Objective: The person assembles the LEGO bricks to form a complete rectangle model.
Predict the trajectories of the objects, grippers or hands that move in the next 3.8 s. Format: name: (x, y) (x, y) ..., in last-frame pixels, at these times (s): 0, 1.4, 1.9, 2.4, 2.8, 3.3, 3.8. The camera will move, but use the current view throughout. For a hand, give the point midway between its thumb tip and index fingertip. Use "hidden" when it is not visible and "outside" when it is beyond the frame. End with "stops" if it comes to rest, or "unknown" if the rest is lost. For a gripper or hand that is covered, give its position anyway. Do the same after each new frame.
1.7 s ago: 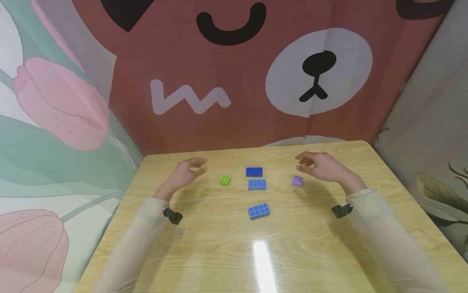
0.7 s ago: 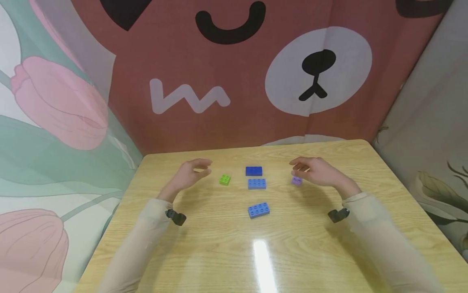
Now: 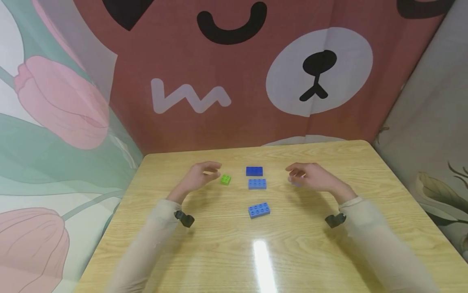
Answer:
left hand: (223, 170) (236, 175) (242, 178) (246, 180) (250, 182) stops
right hand: (290, 175) (281, 186) (276, 193) (272, 200) (269, 203) (268, 205) (267, 207)

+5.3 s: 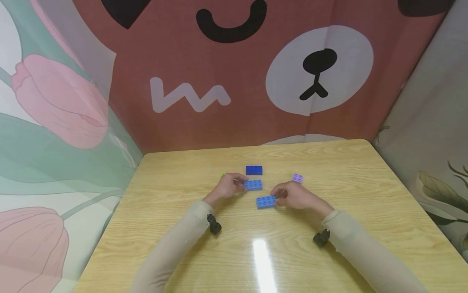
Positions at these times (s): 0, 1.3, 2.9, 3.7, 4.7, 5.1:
light blue 2x4 brick: (266, 202) (272, 192) hidden (271, 189) stops
right hand: (275, 200) (281, 190) unknown

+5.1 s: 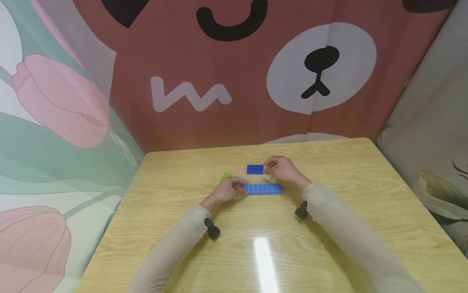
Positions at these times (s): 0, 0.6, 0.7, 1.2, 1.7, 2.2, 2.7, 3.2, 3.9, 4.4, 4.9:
dark blue 2x4 brick: (255, 169) (255, 169) (255, 170) (255, 169) (255, 169) (255, 169) (257, 169) (259, 170) (261, 171) (261, 174) (263, 179)
right hand: (266, 168) (264, 167) (263, 167) (262, 168) (260, 168) (261, 169) (262, 169) (265, 170) (266, 171) (267, 175) (269, 180)

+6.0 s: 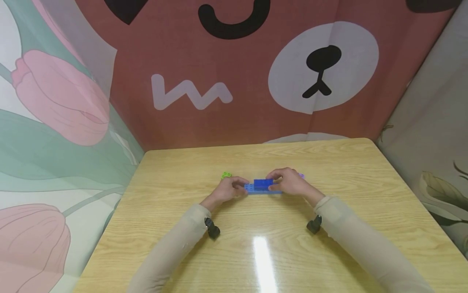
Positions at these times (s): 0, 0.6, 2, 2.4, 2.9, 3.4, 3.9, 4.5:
left hand: (250, 188) (250, 188) (255, 181) (259, 181) stops

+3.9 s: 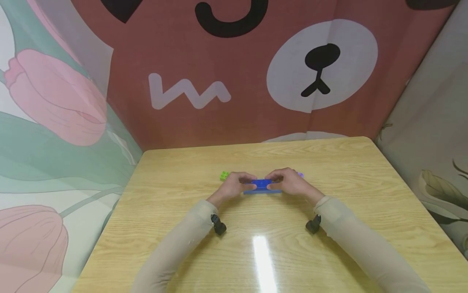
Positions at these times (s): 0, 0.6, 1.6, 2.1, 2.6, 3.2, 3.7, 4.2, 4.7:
right hand: (267, 184) (267, 184) (268, 184) (268, 184) (273, 178) (282, 174) (288, 172) (294, 171) (300, 171)

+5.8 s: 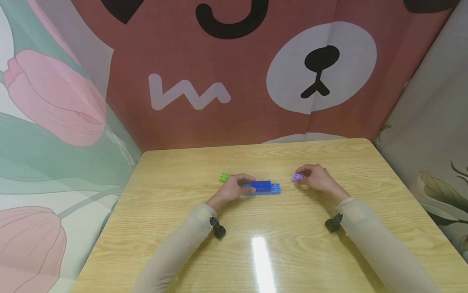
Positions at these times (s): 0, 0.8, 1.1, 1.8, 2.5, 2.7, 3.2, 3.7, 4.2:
small purple brick: (298, 177) (296, 177) (293, 177) (287, 179) (281, 182) (279, 183) (276, 184) stops
right hand: (299, 177) (298, 176) (295, 176) (290, 179) (281, 183) (280, 183) (277, 184) stops

